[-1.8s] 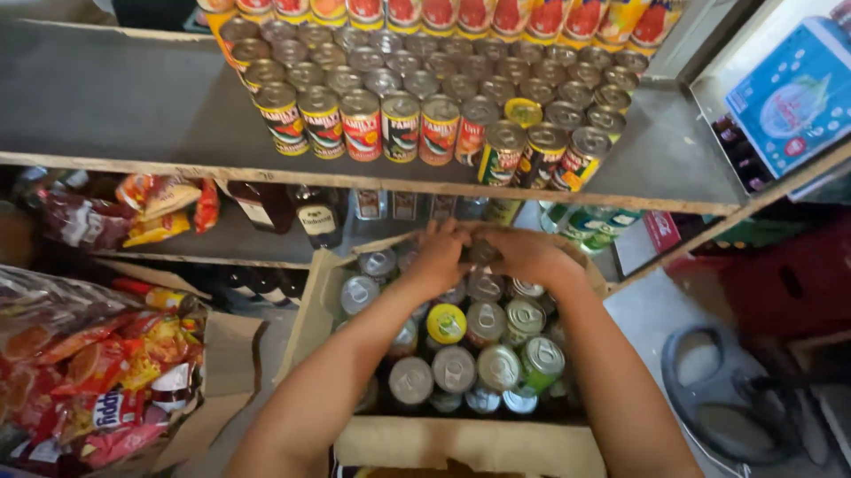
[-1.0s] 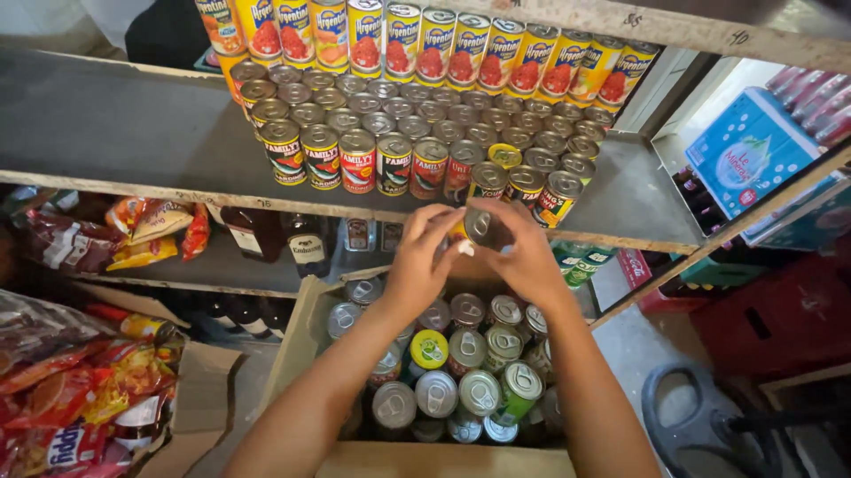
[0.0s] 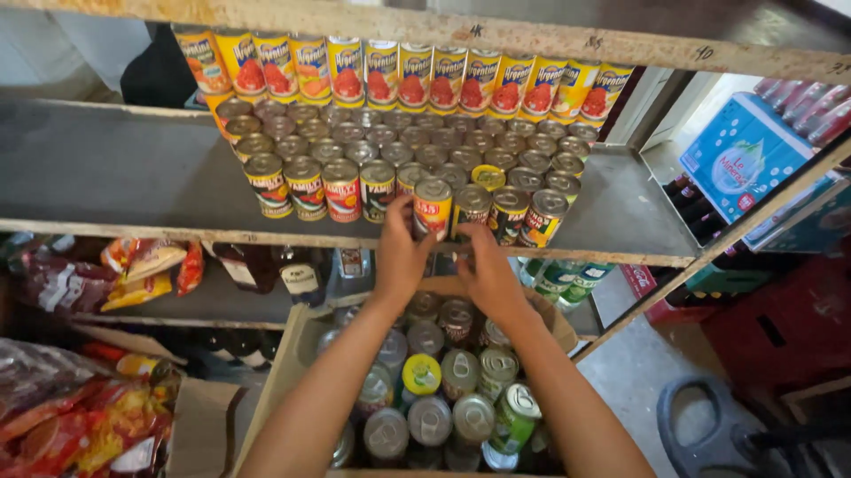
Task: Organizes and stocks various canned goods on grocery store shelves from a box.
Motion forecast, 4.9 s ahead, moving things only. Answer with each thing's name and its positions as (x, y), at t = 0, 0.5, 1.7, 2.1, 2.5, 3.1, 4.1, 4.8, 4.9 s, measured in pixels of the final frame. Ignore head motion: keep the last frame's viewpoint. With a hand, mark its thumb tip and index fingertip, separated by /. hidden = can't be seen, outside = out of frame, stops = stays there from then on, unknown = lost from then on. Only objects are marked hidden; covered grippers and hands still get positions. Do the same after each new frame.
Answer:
red and yellow 555 can: (431, 210) (433, 204) (429, 211) (435, 219) (419, 226) stops
dark green Young's Town can: (456, 320) (456, 320) (456, 320) (456, 320) (456, 320) (444, 334) (435, 276) (390, 218) (391, 223)
left hand: (437, 237)/(412, 202) (424, 258)/(426, 232) (428, 251)/(433, 205) (411, 242)/(433, 199) (413, 246)/(428, 199) (432, 331)/(431, 311) (442, 306)/(422, 238) (397, 244)/(365, 197) (394, 251)/(373, 197)
right hand: (458, 262)/(460, 230) (456, 266)/(453, 222) (467, 252)/(461, 203) (471, 251)/(451, 204) (474, 252)/(453, 210) (448, 323)/(453, 307) (436, 281)/(444, 245) (436, 268)/(416, 219) (438, 264)/(420, 214)

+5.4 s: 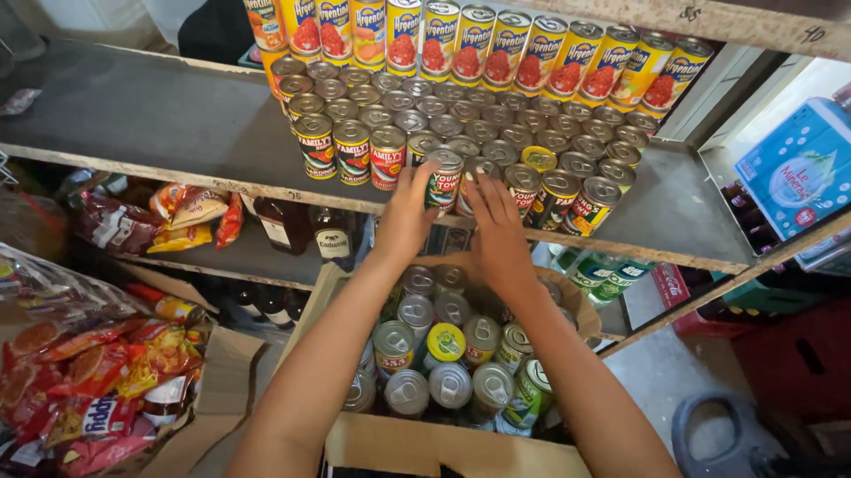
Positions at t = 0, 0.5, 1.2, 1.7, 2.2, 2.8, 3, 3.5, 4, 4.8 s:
light green Fresca can: hidden hidden hidden hidden hidden hidden hidden (445, 261) (385, 167) (400, 167)
left hand: (435, 213)/(435, 163) (438, 210)/(436, 165) (439, 207)/(439, 160) (442, 205)/(446, 161) (448, 208)/(450, 164) (460, 259)/(458, 248) (439, 287)/(437, 283) (444, 278)/(440, 244) (410, 195)/(373, 165) (394, 198)/(390, 146)
right hand: (484, 233)/(469, 182) (483, 231)/(467, 181) (483, 229)/(467, 178) (483, 228)/(468, 177) (484, 226)/(468, 175) (469, 272)/(474, 268) (459, 294)/(455, 270) (438, 283)/(450, 256) (433, 200)/(435, 161) (414, 245)/(400, 191)

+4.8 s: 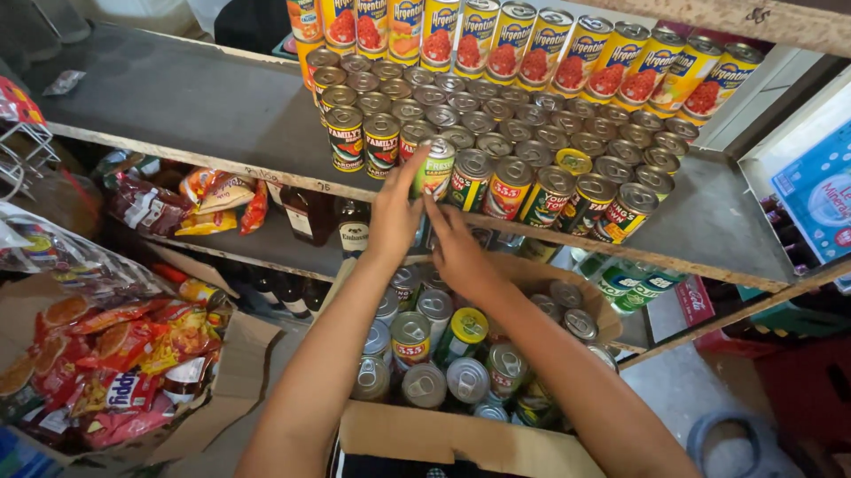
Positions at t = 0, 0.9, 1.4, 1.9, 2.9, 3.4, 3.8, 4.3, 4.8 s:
light green Fresca can: (433, 170) (440, 186) (409, 189) stops
red Uni Pak can: hidden (476, 301) (467, 297) (459, 298) (389, 165) stops
left hand: (421, 199)/(422, 146) (426, 200)/(435, 162) (463, 273)/(454, 254) (445, 293)/(443, 280) (395, 194)/(368, 160) (395, 196)/(366, 139) (395, 191)/(375, 140) (394, 191)/(377, 147) (388, 187)/(381, 150)
right hand: (439, 248)/(428, 192) (488, 243)/(482, 220) (468, 308)/(456, 280) (456, 315)/(446, 289) (425, 218)/(388, 167) (429, 203)/(396, 159) (432, 208)/(396, 159) (430, 205)/(396, 161) (436, 202)/(402, 156)

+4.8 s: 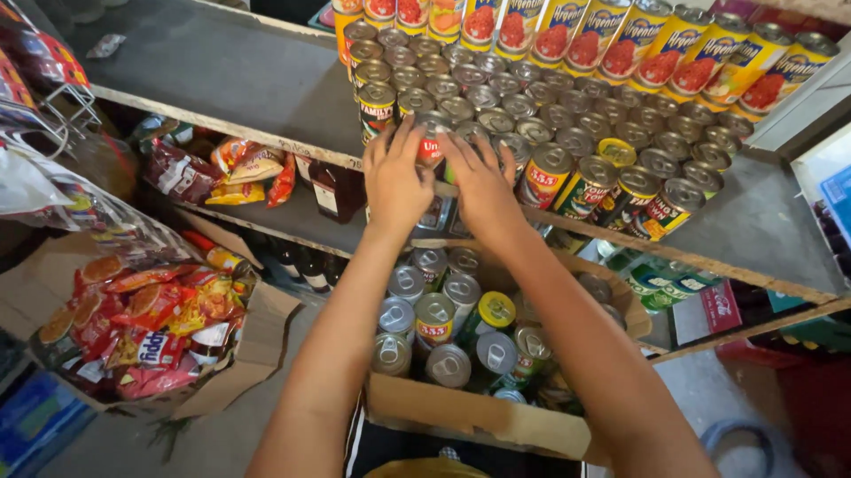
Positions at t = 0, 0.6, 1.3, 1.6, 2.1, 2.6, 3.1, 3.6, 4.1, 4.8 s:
green can with yellow lid: (493, 313) (493, 313) (490, 320) (492, 295) (367, 126) (379, 131) (384, 124) (379, 132) (380, 139) (380, 139)
dark olive green can: (495, 355) (495, 355) (495, 355) (495, 355) (495, 355) (495, 355) (495, 355) (495, 355) (495, 355) (499, 373)
bright lime green can: (531, 349) (531, 349) (531, 349) (531, 349) (531, 349) (531, 349) (531, 349) (531, 349) (531, 349) (534, 369)
left hand: (423, 166)/(420, 127) (427, 149)/(431, 123) (466, 227)/(481, 200) (481, 295)/(503, 252) (403, 149)/(354, 109) (387, 163)/(357, 99) (389, 160)/(377, 101) (378, 135)/(344, 90) (432, 165)/(403, 119) (489, 390)/(495, 351)
right hand: (472, 184)/(442, 134) (471, 185)/(454, 125) (497, 333)/(499, 310) (500, 318)/(503, 288) (446, 159)/(430, 103) (425, 171)/(391, 118) (423, 168)/(394, 116) (424, 171)/(397, 116) (543, 238)/(536, 190) (533, 392)/(526, 343)

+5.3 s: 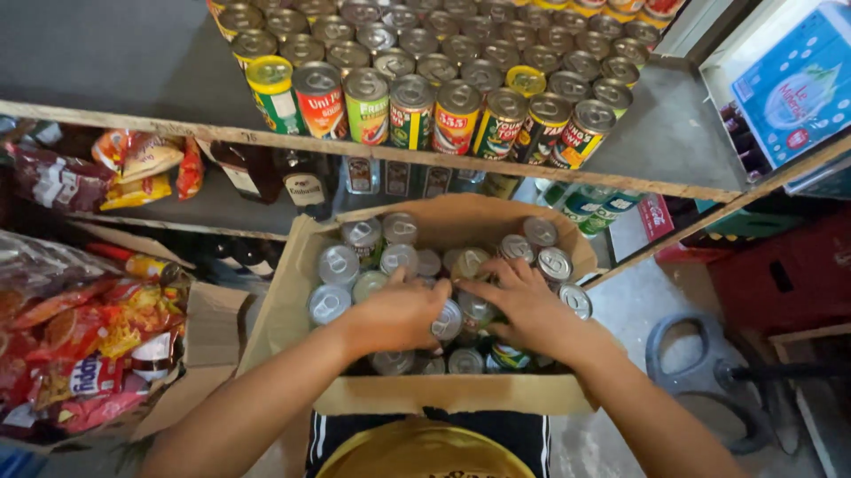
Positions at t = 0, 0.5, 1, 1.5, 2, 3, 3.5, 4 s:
dark olive green can: (444, 320) (503, 192) (602, 21) outside outside outside outside outside
bright lime green can: (476, 308) (580, 219) (642, 45) outside outside stops
left hand: (433, 357)/(440, 293) (500, 240)/(502, 151) (601, 56)/outside outside (637, 1)/outside (612, 8)/outside (618, 7)/outside outside
right hand: (493, 338)/(459, 286) (577, 248)/(585, 181) (611, 67)/(678, 10) outside outside (656, 7)/outside (651, 10)/outside (698, 80)/(718, 58)

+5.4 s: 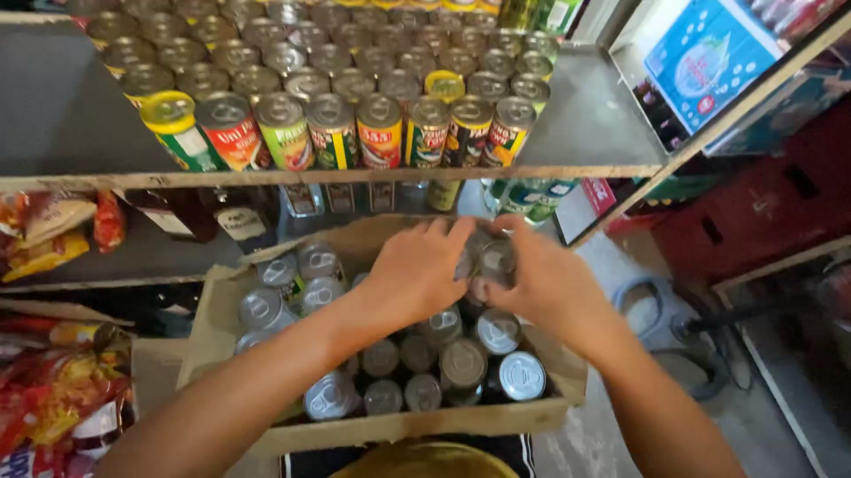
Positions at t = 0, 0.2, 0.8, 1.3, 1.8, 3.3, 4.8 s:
dark green Young's Town can: (468, 255) (484, 125) (450, 36) outside outside stops
dark green Young's Town can: (497, 262) (601, 129) (537, 47) outside outside stops
left hand: (467, 278)/(462, 224) (501, 148)/(481, 65) (460, 73)/(428, 7) outside outside outside outside
right hand: (489, 283)/(506, 222) (551, 152)/(598, 88) (502, 87)/(571, 5) outside outside outside outside

